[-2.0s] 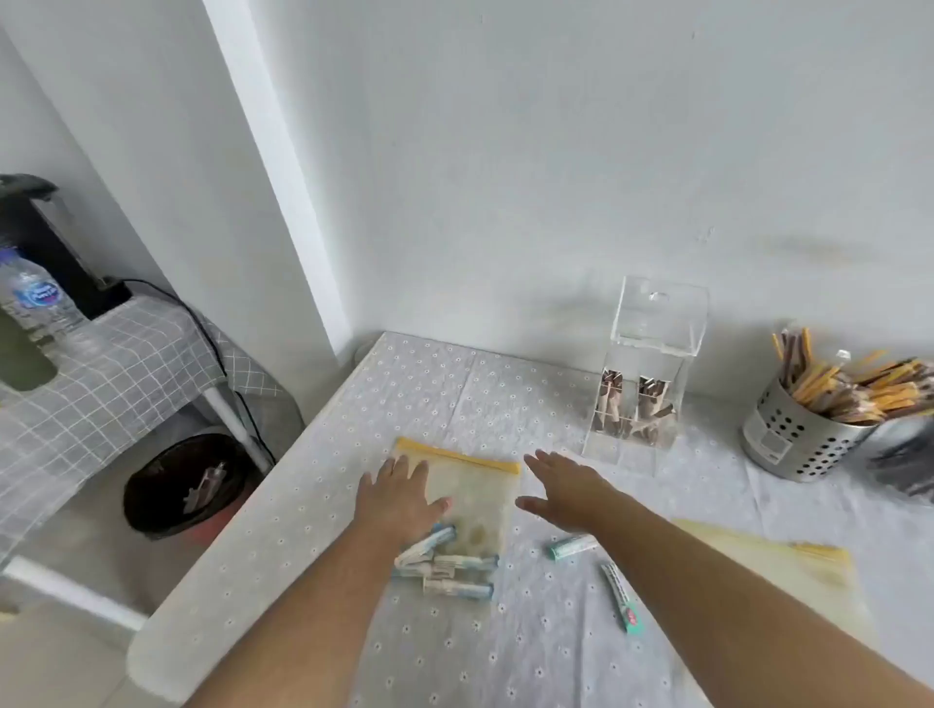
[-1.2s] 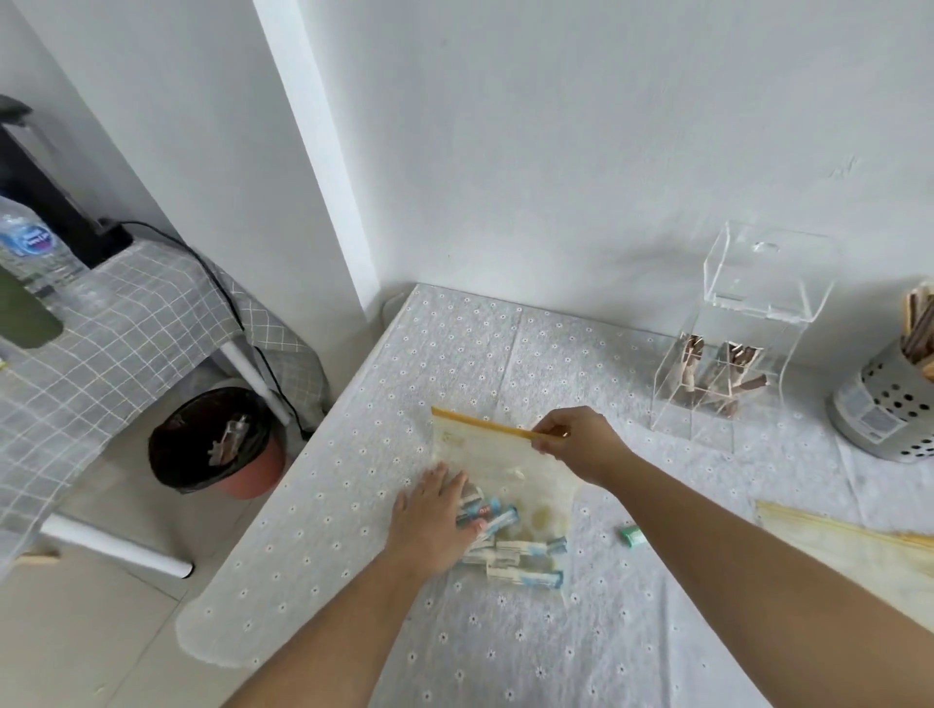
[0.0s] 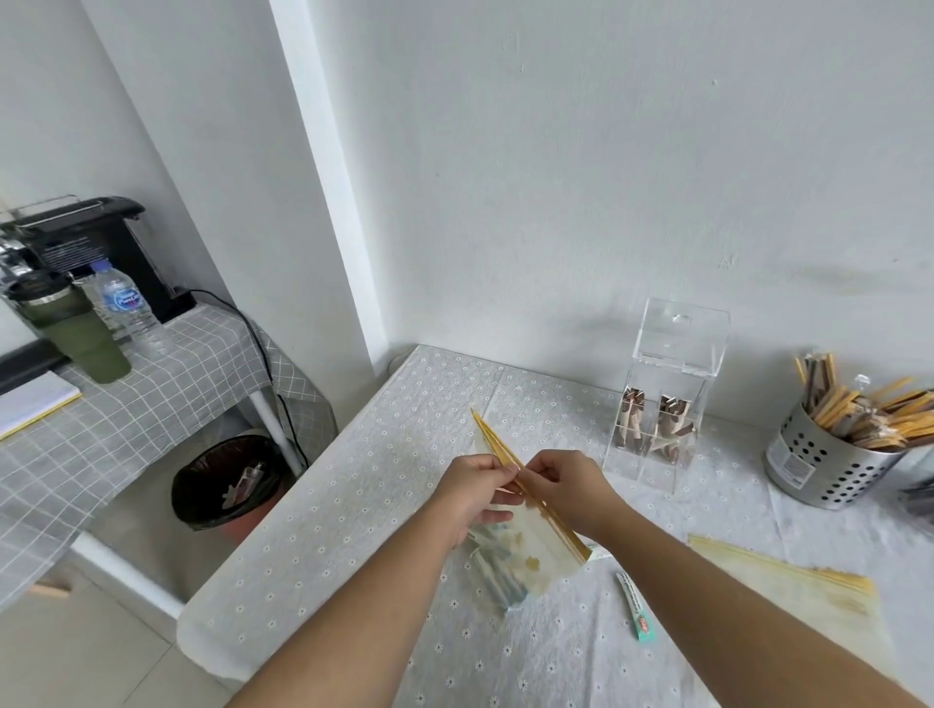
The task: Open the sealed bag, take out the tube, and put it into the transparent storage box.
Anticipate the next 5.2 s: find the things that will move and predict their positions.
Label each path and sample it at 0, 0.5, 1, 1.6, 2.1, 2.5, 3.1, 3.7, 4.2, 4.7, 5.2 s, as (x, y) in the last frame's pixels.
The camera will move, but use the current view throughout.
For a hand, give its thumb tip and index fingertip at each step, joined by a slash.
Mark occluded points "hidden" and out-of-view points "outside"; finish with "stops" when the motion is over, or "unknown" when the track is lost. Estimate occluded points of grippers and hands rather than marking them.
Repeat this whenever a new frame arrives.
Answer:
translucent zip bag with yellow seal: (522, 537) (512, 533) (510, 521) (502, 500) (475, 467) (480, 476) (450, 476) (450, 463) (490, 441) (511, 445) (512, 439)
bunch of blue-and-white tube sachets: hidden hidden hidden hidden hidden hidden hidden (481, 478) (535, 445) (560, 442) (611, 391)
left hand: (517, 465)/(523, 475) (512, 455)/(528, 462) (511, 444)/(521, 462) (480, 462)/(485, 479) (413, 393)/(421, 401) (453, 428)/(457, 432) (448, 418)/(453, 423) (451, 402)/(458, 407) (483, 383)/(492, 388) (503, 388)/(511, 393) (498, 384)/(504, 389)
right hand: (520, 472)/(524, 491) (520, 463)/(511, 479) (512, 454)/(498, 472) (517, 455)/(517, 478) (562, 450)/(567, 470) (534, 450)/(548, 459) (483, 478)/(463, 474) (488, 453)/(478, 455) (523, 422)/(529, 421) (566, 425)/(565, 418) (632, 371)/(630, 368)

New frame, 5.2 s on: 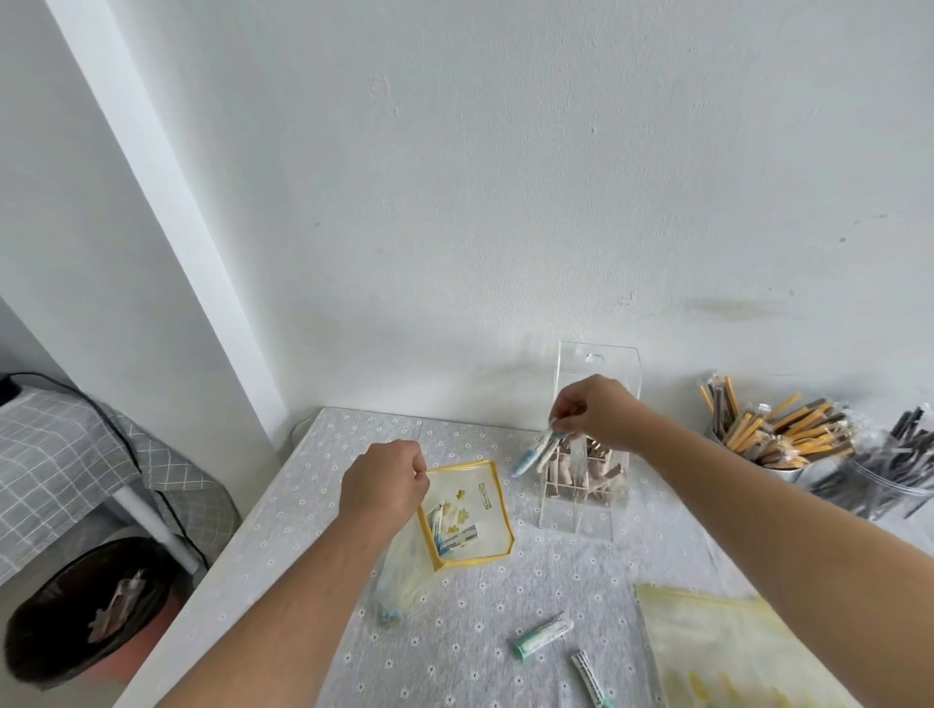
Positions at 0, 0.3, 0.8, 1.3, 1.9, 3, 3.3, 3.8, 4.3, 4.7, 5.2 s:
translucent zip bag with yellow seal: (438, 537) (443, 535) (444, 535) (428, 560) (411, 564) (429, 540) (434, 537) (433, 537) (409, 574) (393, 576) (392, 572)
bunch of blue-and-white tube sachets: (539, 451) (569, 444) (563, 489) (563, 489) (563, 489) (563, 489) (563, 489) hidden hidden hidden hidden
bunch of blue-and-white tube sachets: hidden hidden hidden hidden (435, 546) (566, 450) (570, 465) (559, 501) stops
left hand: (414, 467)/(422, 470) (417, 467)/(423, 470) (419, 469)/(424, 474) (414, 493)/(420, 495) (399, 488)/(404, 494) (403, 481)/(409, 484) (404, 484)/(407, 491) (402, 482)/(405, 490) (385, 507)/(389, 514) (380, 505)/(383, 508) (381, 501)/(384, 504)
right hand: (557, 430)/(555, 428) (585, 431)/(584, 428) (582, 447)/(572, 439) (450, 540)/(439, 523) (446, 532)/(429, 524) (582, 447)/(570, 449) (580, 452)/(570, 448) (557, 436)/(551, 432) (414, 553)/(406, 536) (432, 542)/(403, 535) (419, 559)/(411, 547)

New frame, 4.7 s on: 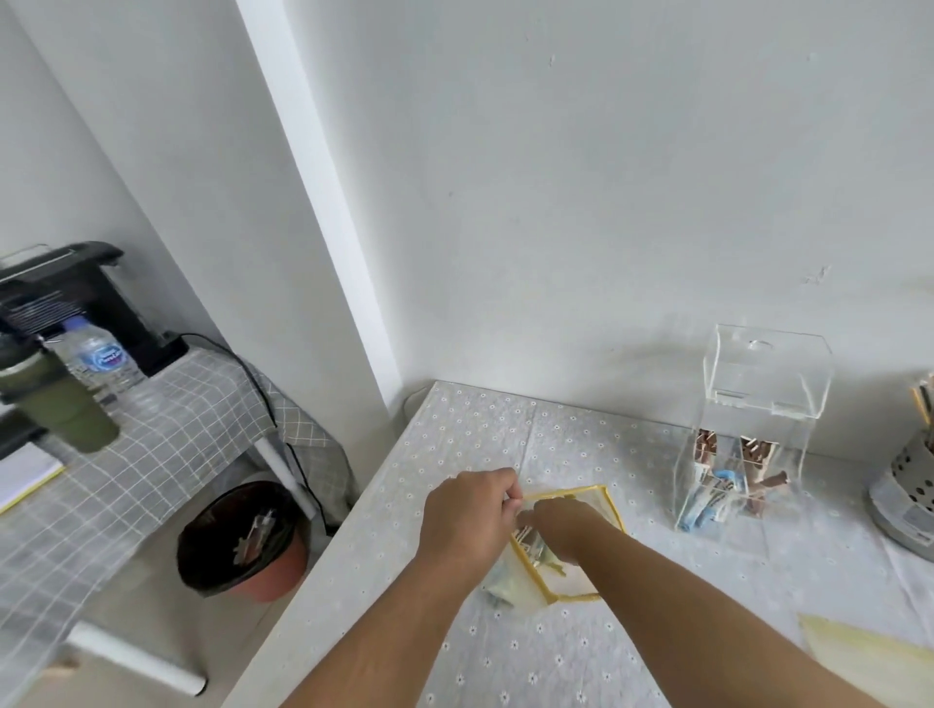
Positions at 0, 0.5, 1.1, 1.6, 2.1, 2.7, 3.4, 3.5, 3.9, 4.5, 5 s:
translucent zip bag with yellow seal: (531, 562) (531, 558) (538, 555) (568, 531) (579, 529) (573, 531) (543, 572) (532, 575) (521, 565) (531, 557) (577, 529)
bunch of blue-and-white tube sachets: hidden (533, 544) (534, 533) (691, 428) (718, 465) (699, 500) (699, 500) (699, 500) (699, 500) (699, 500) hidden
bunch of blue-and-white tube sachets: hidden hidden hidden hidden (557, 559) (555, 557) (541, 562) (531, 560) (532, 557) (532, 554) (611, 496)
left hand: (517, 487)/(518, 490) (519, 483)/(521, 486) (520, 474)/(523, 478) (538, 462)/(544, 469) (542, 467)/(547, 475) (535, 468)/(540, 475) (520, 500)/(522, 506) (514, 497)/(520, 504) (499, 492)/(502, 499) (504, 489)/(505, 494) (560, 459)/(560, 462)
right hand: (555, 529)/(522, 517) (542, 545)/(533, 531) (555, 513)/(537, 515) (715, 425)/(717, 431) (746, 443)/(739, 454) (684, 431)/(679, 424) (550, 560)/(525, 529) (544, 555)/(514, 528) (528, 553)/(521, 544) (522, 544)/(521, 543) (634, 480)/(620, 478)

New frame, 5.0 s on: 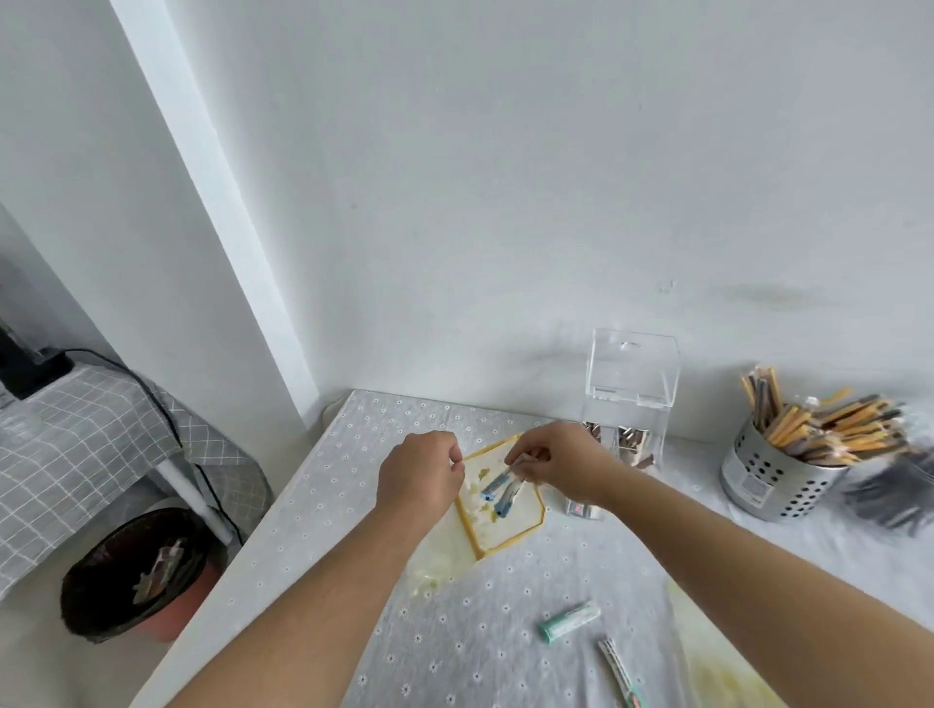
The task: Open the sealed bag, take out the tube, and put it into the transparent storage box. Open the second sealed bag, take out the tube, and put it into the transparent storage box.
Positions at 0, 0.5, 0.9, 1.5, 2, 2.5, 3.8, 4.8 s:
translucent zip bag with yellow seal: (470, 518) (490, 518) (489, 515) (479, 497) (464, 508) (426, 553) (416, 569) (416, 569)
translucent zip bag with leaf print: (718, 664) (718, 664) (718, 664) (718, 664) (718, 664) (718, 664) (718, 664) (734, 595)
bunch of blue-and-white tube sachets: (505, 486) (611, 451) (599, 479) (599, 479) (599, 479) (599, 479) (599, 479) hidden
left hand: (457, 455)/(459, 458) (472, 464)/(475, 469) (467, 464)/(469, 467) (445, 442)/(438, 427) (407, 506)/(378, 492) (388, 544)/(367, 509) (714, 636)/(682, 555) (648, 510)/(631, 504)
right hand: (523, 470)/(511, 469) (625, 427)/(612, 428) (618, 448)/(596, 451) (514, 521)/(542, 442) (499, 499)/(494, 501) (469, 522)/(483, 493) (759, 675)/(746, 577) (732, 535)/(738, 545)

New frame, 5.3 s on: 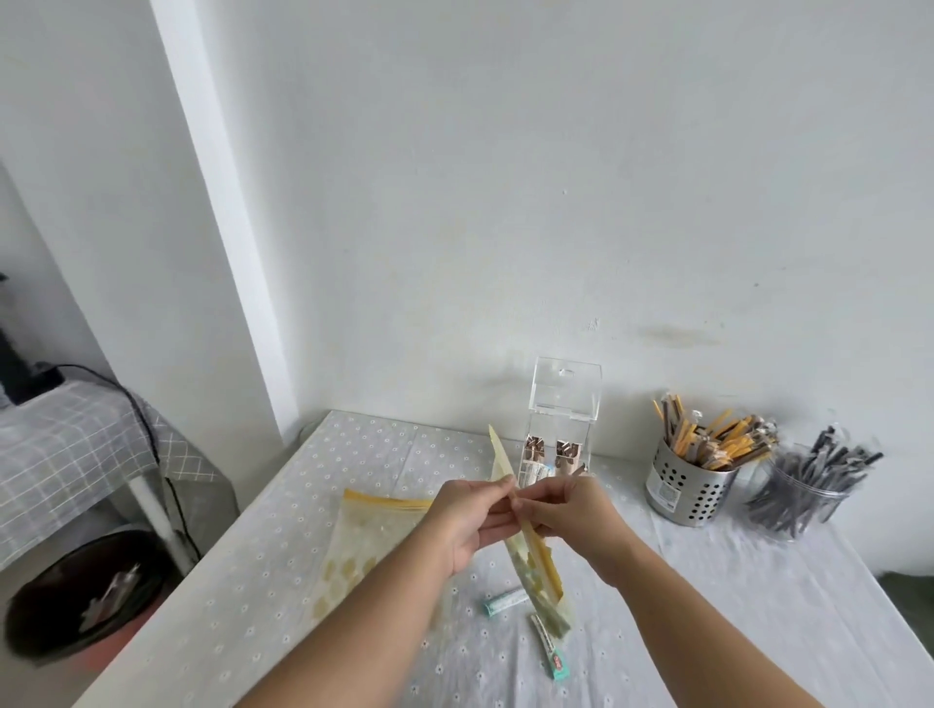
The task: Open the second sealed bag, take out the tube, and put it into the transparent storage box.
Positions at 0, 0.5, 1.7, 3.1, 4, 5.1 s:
translucent zip bag with leaf print: (534, 552) (540, 560) (547, 541) (561, 530) (455, 507) (421, 514)
left hand: (518, 480)/(526, 495) (529, 489)/(542, 503) (550, 487)/(556, 492) (537, 486)/(541, 490) (410, 469)/(404, 477) (399, 470)/(404, 471)
right hand: (514, 504)/(512, 505) (527, 500)/(527, 516) (547, 496)/(552, 509) (603, 492)/(602, 505) (502, 487)/(496, 496) (436, 495)/(434, 487)

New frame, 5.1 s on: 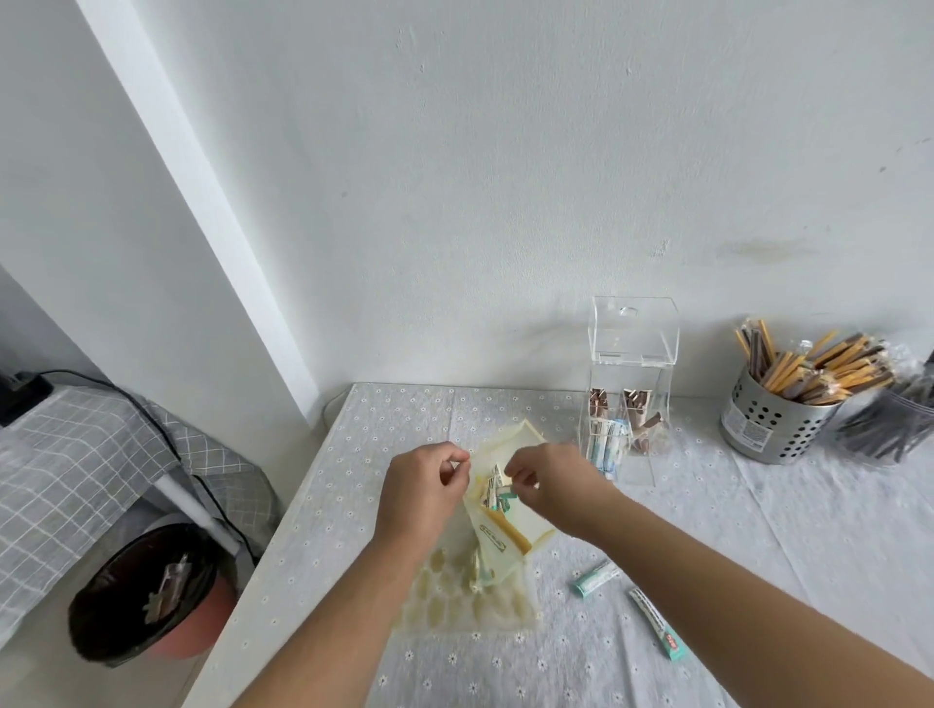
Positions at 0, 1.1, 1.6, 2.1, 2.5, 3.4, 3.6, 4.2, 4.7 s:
translucent zip bag with leaf print: (504, 511) (507, 550) (510, 555) (515, 551) (519, 554) (530, 507) (537, 514) (540, 512) (513, 539)
bunch of green-and-white tube sachets: hidden hidden (510, 523) (510, 515) (510, 516) (670, 413) (669, 422) (659, 454) (659, 454)
left hand: (467, 461)/(472, 461) (496, 477)/(501, 476) (504, 483)/(508, 483) (510, 477)/(513, 479) (510, 478)/(513, 479) (494, 446)/(501, 452) (498, 451)/(505, 455) (502, 447)/(511, 451) (503, 471)/(506, 472)
right hand: (514, 482)/(507, 471) (520, 539)/(508, 531) (518, 533)/(506, 523) (515, 528)/(512, 514) (502, 520)/(504, 512) (672, 398)/(665, 398) (676, 395)/(660, 403) (644, 401)/(637, 394) (516, 542)/(509, 522)

